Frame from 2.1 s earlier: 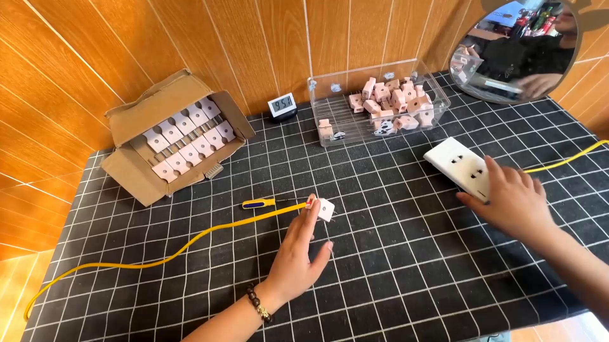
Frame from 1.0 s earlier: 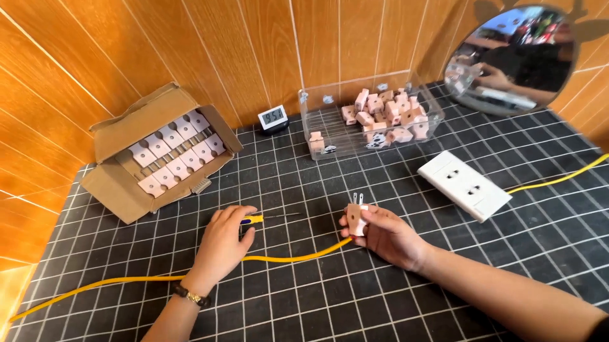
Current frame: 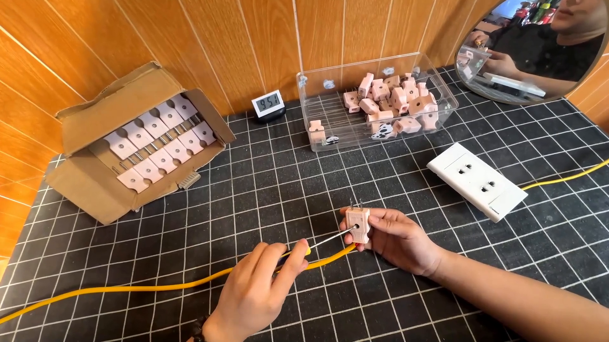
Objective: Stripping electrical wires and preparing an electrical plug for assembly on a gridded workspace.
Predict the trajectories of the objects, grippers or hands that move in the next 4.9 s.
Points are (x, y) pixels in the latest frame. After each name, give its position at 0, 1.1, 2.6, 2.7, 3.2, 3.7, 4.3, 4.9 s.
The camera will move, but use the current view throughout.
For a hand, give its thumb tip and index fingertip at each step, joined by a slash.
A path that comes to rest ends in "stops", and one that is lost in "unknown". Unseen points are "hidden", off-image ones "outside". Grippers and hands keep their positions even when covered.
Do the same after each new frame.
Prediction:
yellow and blue screwdriver: (304, 248) (296, 245) (297, 245) (295, 241) stops
left hand: (302, 260)/(303, 243) (298, 257)/(296, 236) (298, 255)/(302, 237) (291, 252)/(302, 230) (289, 251)/(302, 232) (286, 248)/(298, 231) (283, 245)/(295, 241) (289, 248)/(299, 232)
right hand: (368, 218)/(340, 214) (363, 221)/(343, 205) (361, 227)/(343, 208) (362, 225)/(344, 207) (361, 227)/(346, 206) stops

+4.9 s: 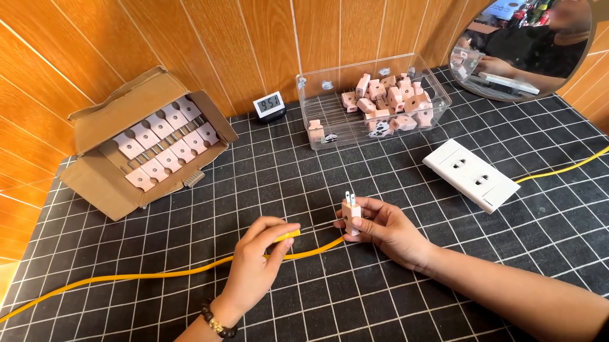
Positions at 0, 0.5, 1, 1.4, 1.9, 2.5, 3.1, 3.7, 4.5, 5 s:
pink plug body shell: (352, 218) (352, 217) (352, 217) (353, 216) (354, 216) (353, 219) (353, 217) (353, 220) (372, 217) (373, 227)
right hand: (354, 222)/(344, 202) (354, 222)/(344, 202) (354, 223)/(344, 203) (355, 221)/(345, 202) (356, 222)/(347, 203) (353, 224)/(346, 204) (354, 222)/(346, 203) (353, 225)/(346, 204) (357, 216)/(353, 207) (355, 223)/(357, 218)

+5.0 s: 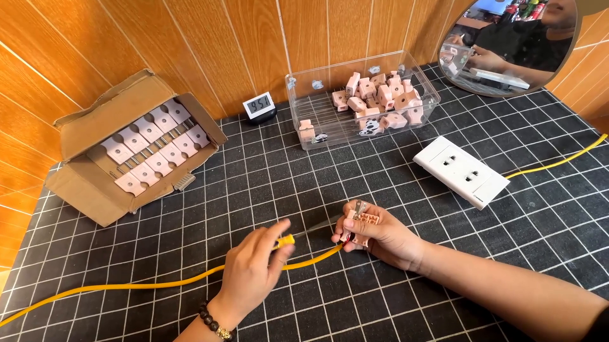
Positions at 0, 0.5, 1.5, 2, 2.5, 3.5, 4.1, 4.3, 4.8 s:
yellow and blue screwdriver: (287, 240) (301, 270) (294, 290) (291, 281) (295, 286) (289, 243) (294, 237) (291, 244) (290, 238)
pink plug cover shell: (348, 217) (351, 216) (357, 199) (374, 179) (395, 180) stops
metal plug prong: hidden hidden (352, 215) (337, 199) (343, 204) (348, 217) stops
left hand: (290, 246)/(286, 223) (313, 268)/(304, 259) (310, 266)/(303, 262) (305, 258)/(297, 257) (308, 262)/(299, 260) (293, 244)/(291, 236) (287, 251)/(299, 234) (280, 247)/(285, 226) (292, 248)/(294, 226)
right hand: (345, 223)/(347, 218) (349, 213)/(343, 213) (358, 200)/(349, 197) (380, 183)/(368, 176) (352, 211)/(344, 200) (352, 214)/(344, 213) stops

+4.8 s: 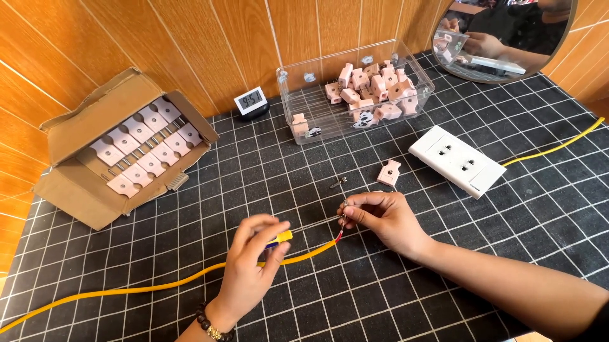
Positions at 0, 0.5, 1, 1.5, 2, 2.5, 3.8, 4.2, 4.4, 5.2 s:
yellow and blue screwdriver: (285, 237) (295, 261) (264, 235) (308, 319) (295, 286) (295, 284) (312, 257) (313, 263) (320, 276) (301, 262)
yellow cable with stripped end: (169, 285) (168, 285) (150, 265) (135, 260) stops
pink plug body shell: hidden hidden hidden (378, 200) (378, 200) (378, 200) (375, 201) (367, 205) (354, 213) (330, 231)
pink plug cover shell: (389, 172) (389, 172) (389, 172) (389, 172) (389, 172) (370, 174) (380, 180) stops
metal plug prong: (344, 211) (345, 203) (349, 199) (328, 282) (317, 258) (317, 258) (332, 234) (337, 246) (346, 275) (317, 233)
left hand: (286, 246)/(288, 223) (307, 266)/(298, 248) (265, 231)/(259, 206) (317, 284)/(325, 274) (297, 261)/(309, 252) (296, 261)/(308, 252) (321, 243)/(327, 230) (326, 251)/(334, 244) (339, 273)/(342, 273) (305, 241)/(312, 231)
right hand: (346, 212)/(339, 212) (349, 205)/(342, 204) (353, 201)/(346, 201) (331, 282)/(325, 281) (426, 184)/(377, 167) (376, 183)/(367, 165) (380, 209)/(370, 182) (365, 217)/(363, 197) (353, 226)/(347, 204) (323, 242)/(329, 254)

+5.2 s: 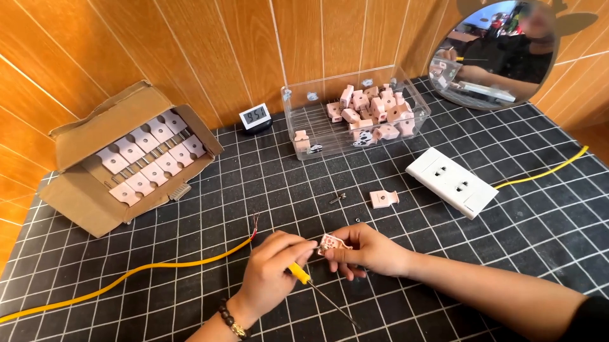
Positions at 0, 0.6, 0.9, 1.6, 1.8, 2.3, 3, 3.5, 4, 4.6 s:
yellow and blue screwdriver: (303, 276) (307, 276) (310, 272) (306, 239) (305, 239) (307, 230) (304, 233) (304, 231) (307, 228) (300, 260)
pink plug body shell: (332, 245) (333, 251) (335, 246) (357, 202) (357, 203) (360, 200) (357, 203) (355, 205) (357, 203) (357, 196)
metal plug prong: (319, 247) (323, 248) (323, 246) (344, 196) (344, 196) (346, 193) (344, 196) (343, 199) (343, 196) (346, 188)
left hand: (307, 255)/(314, 245) (306, 249)/(317, 243) (304, 250)/(315, 239) (300, 252)/(305, 231) (299, 251)/(304, 232) (298, 242)/(311, 228) (303, 247)/(297, 221) (300, 244)/(309, 234) (301, 243)/(309, 225) (315, 252)/(320, 237)
right hand: (325, 256)/(330, 268) (324, 261)/(329, 268) (326, 254)/(320, 256) (347, 206)/(342, 195) (346, 207)/(341, 195) (351, 205)/(345, 194) (350, 208)/(346, 196) (348, 210)/(354, 212) (349, 208)/(349, 206) (348, 193)/(336, 195)

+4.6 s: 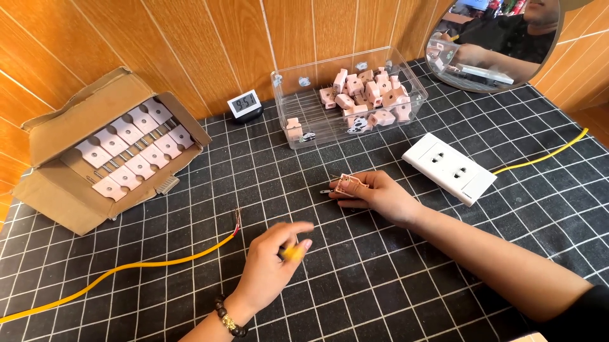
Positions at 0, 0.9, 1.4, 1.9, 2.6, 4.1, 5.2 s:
yellow and blue screwdriver: (293, 254) (291, 274) (299, 278) (304, 276) (290, 221) (301, 228) (290, 219)
pink plug body shell: (351, 186) (333, 226) (331, 240) (331, 244) (350, 188) (352, 193) (387, 169)
metal plug prong: (340, 179) (320, 219) (320, 231) (323, 232) (341, 177) (338, 184) (379, 159)
metal plug prong: (327, 191) (313, 236) (319, 243) (318, 244) (336, 184) (338, 190) (375, 166)
left hand: (308, 245)/(314, 229) (300, 241)/(306, 233) (307, 247)/(314, 237) (307, 247)/(314, 238) (294, 238)/(290, 216) (301, 240)/(301, 226) (283, 239)/(293, 219)
right hand: (342, 184)/(330, 186) (329, 225)/(323, 238) (326, 235)/(323, 255) (326, 252)/(327, 264) (343, 192)/(348, 210) (346, 201)/(356, 213) (384, 170)/(379, 179)

